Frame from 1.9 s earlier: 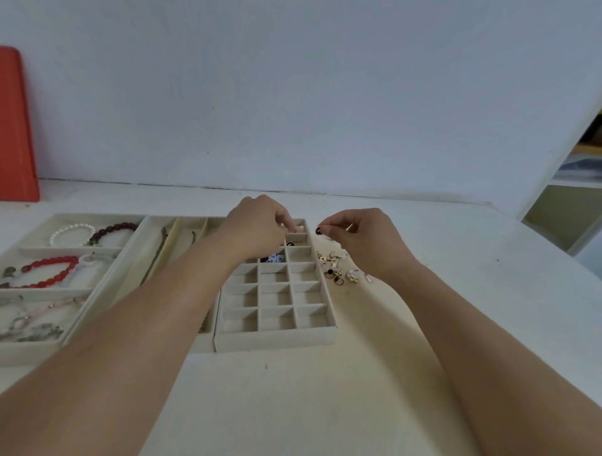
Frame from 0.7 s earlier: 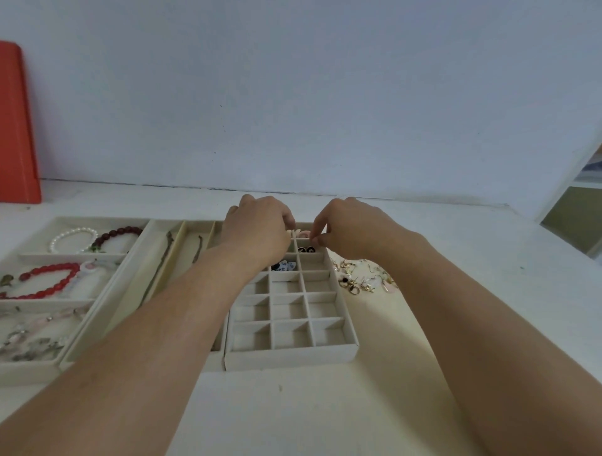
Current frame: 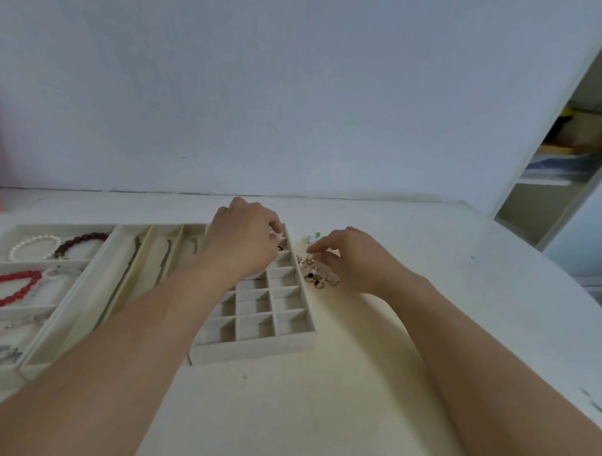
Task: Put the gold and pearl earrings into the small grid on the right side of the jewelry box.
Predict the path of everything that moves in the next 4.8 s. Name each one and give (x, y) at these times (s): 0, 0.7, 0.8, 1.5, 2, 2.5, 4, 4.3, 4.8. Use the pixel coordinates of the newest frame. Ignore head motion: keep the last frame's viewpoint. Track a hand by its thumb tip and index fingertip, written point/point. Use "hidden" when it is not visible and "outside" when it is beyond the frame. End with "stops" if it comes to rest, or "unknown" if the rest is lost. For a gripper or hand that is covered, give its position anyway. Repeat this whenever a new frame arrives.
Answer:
gold and pearl earring: hidden (306, 267) (307, 268) (312, 236) (304, 223) hidden (302, 240) (304, 243) (314, 238)
left hand: (284, 226)/(285, 223) (283, 231)/(291, 232) (289, 236)/(296, 235) (315, 247)/(322, 232) (306, 221)/(306, 224) (296, 211)/(296, 211) (303, 241)/(308, 234) (304, 244)/(308, 237) (319, 239)/(317, 237)
right hand: (316, 253)/(308, 250) (309, 265)/(306, 266) (309, 266)/(309, 266) (317, 233)/(312, 241) (320, 235)/(318, 241) (310, 253)/(310, 246) (317, 251)/(327, 249) (311, 258)/(319, 247) (318, 238)/(323, 234)

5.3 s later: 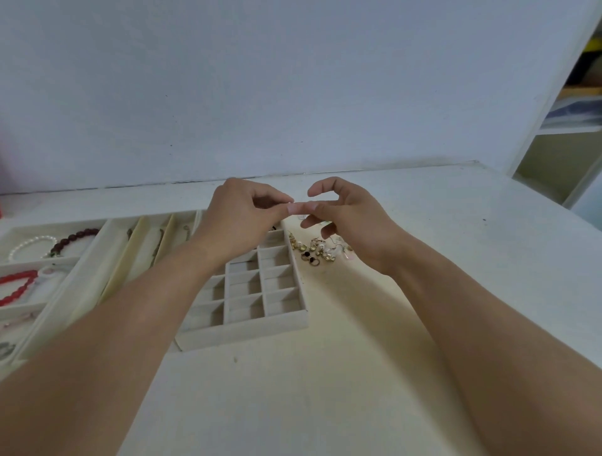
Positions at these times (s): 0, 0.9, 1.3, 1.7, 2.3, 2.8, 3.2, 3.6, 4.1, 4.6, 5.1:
gold and pearl earring: hidden hidden hidden hidden hidden (288, 221) (281, 224) (270, 223) (258, 223) (247, 224) (237, 224)
gold and pearl earring: (295, 244) (294, 244) (302, 234) (303, 217) (297, 221) (294, 218) (293, 213) (285, 217) (282, 241) hidden hidden
left hand: (301, 203)/(296, 203) (284, 200)/(285, 189) (283, 207)/(292, 200) (300, 217)/(300, 209) (293, 217)/(297, 221) (285, 211)/(289, 219) (282, 214)/(292, 220) (269, 229)/(271, 217) (258, 238)/(265, 233) (249, 231)/(255, 221) (244, 225)/(251, 218)
right hand: (302, 208)/(311, 196) (293, 240)/(287, 236) (307, 230)/(306, 233) (309, 212)/(308, 217) (299, 223)/(300, 218) (301, 225)/(304, 217) (294, 219)/(296, 214) (285, 211)/(286, 217) (285, 237)/(285, 238) (284, 252)/(294, 244) (288, 249)/(290, 243)

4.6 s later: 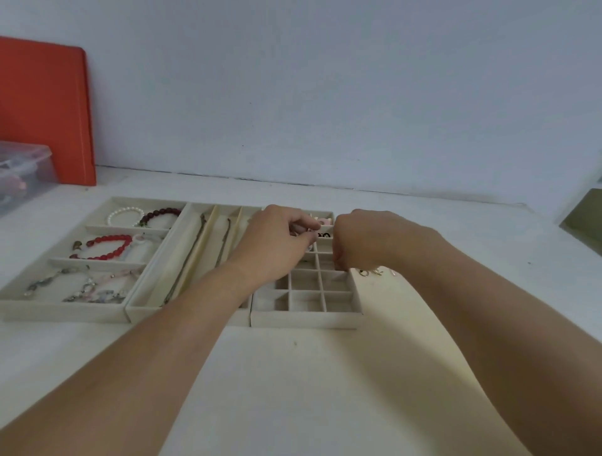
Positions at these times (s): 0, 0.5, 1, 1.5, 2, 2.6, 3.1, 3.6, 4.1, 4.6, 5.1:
gold and pearl earring: (316, 228) (306, 227) (303, 225) (303, 227) (303, 227) (303, 226) (303, 224) (302, 227) (308, 231) (315, 235) (322, 239)
left hand: (315, 234)/(322, 227) (312, 229)/(319, 224) (309, 226)/(314, 224) (309, 228)/(312, 225) (308, 229)/(313, 224) (307, 228)/(312, 224) (306, 225)/(310, 222) (306, 227)/(310, 224) (305, 230)/(310, 223) (308, 227)/(307, 220) (323, 241)/(323, 222)
right hand: (339, 258)/(352, 253) (342, 257)/(347, 252) (323, 260)/(328, 260) (327, 264)/(336, 262) (327, 263)/(335, 253) (324, 260)/(326, 257) (322, 260)/(316, 263) (321, 260)/(312, 265) (324, 258)/(315, 269) (332, 226)/(333, 230) (328, 234)/(327, 234)

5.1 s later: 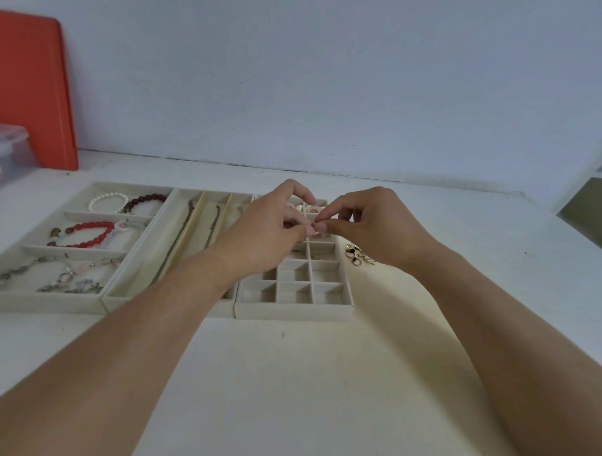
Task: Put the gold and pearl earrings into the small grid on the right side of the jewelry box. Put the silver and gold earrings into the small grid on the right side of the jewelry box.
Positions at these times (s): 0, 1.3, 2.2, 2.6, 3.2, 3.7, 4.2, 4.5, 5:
gold and pearl earring: (313, 227) (323, 255) stops
silver dangling earring: hidden hidden hidden (369, 251) (379, 242) (375, 237) (364, 211) (345, 195) (340, 192)
silver dangling earring: hidden hidden hidden hidden hidden hidden (372, 242) (363, 241) (370, 224)
left hand: (314, 229)/(313, 209) (304, 231)/(312, 233) (318, 227)/(324, 223) (357, 219)/(360, 214) (348, 233)/(351, 227) (356, 224)/(362, 223) (366, 212)/(364, 217) (350, 182)/(352, 191) (343, 186)/(344, 195)
right hand: (319, 222)/(318, 222) (322, 245)/(319, 249) (384, 237)/(374, 226) (368, 252)/(361, 245) (383, 237)/(379, 236) (383, 231)/(388, 231) (380, 206)/(376, 201) (367, 238)/(357, 234) (385, 214)/(372, 212)

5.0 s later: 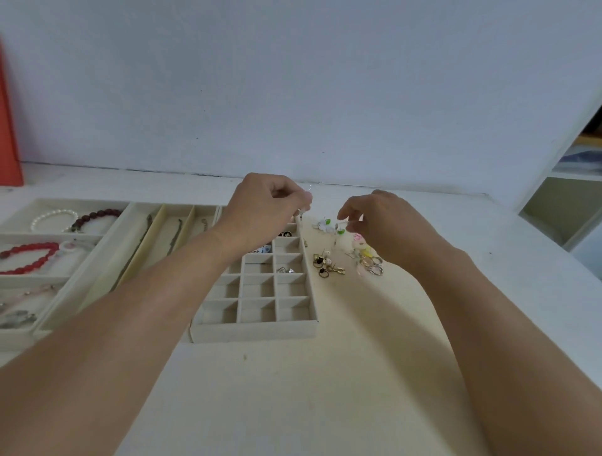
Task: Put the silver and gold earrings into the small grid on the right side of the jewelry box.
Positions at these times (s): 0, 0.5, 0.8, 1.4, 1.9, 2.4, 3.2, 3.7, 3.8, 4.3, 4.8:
silver dangling earring: (304, 201) (295, 192) (281, 180) (279, 180) (280, 173) (280, 183) (294, 200) (293, 227) (294, 229) (288, 241) (283, 249)
silver dangling earring: (338, 232) (316, 217) (290, 227) (285, 243) (280, 245) stops
left hand: (306, 195)/(308, 205) (300, 190)/(297, 191) (288, 170)/(289, 176) (288, 168)/(289, 173) (289, 165)/(289, 171) (287, 165)/(289, 170) (299, 199)/(296, 199) (299, 228)/(302, 221) (291, 233)/(300, 223) (276, 243)/(291, 229) (255, 225)/(280, 218)
right hand: (352, 222)/(340, 219) (329, 212)/(319, 209) (298, 225)/(292, 221) (293, 234)/(287, 237) (291, 239)/(281, 241) (300, 242)/(302, 256) (313, 198)/(307, 186) (307, 219)/(302, 216) (309, 222)/(302, 219) (303, 238)/(298, 238) (295, 245)/(288, 247)

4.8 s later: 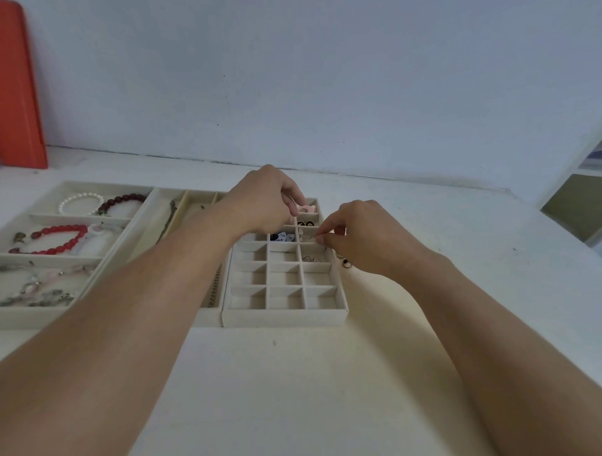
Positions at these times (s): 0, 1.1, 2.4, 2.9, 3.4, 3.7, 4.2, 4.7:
gold hoop earring: (362, 262) (362, 262) (358, 231) (351, 222) (345, 217) (340, 212) (331, 203) (327, 196)
left hand: (280, 214)/(304, 208) (294, 229)/(309, 223) (339, 217)/(344, 219) (350, 209)/(353, 223) (347, 214)/(345, 218) (341, 214)/(339, 217) (332, 204)/(326, 205) (330, 200)/(329, 200)
right hand: (319, 234)/(312, 237) (364, 214)/(355, 216) (360, 234)/(365, 229) (358, 219)/(358, 219) (359, 233)/(360, 226) (349, 261)/(344, 251) (334, 229)/(329, 230) (340, 225)/(340, 226)

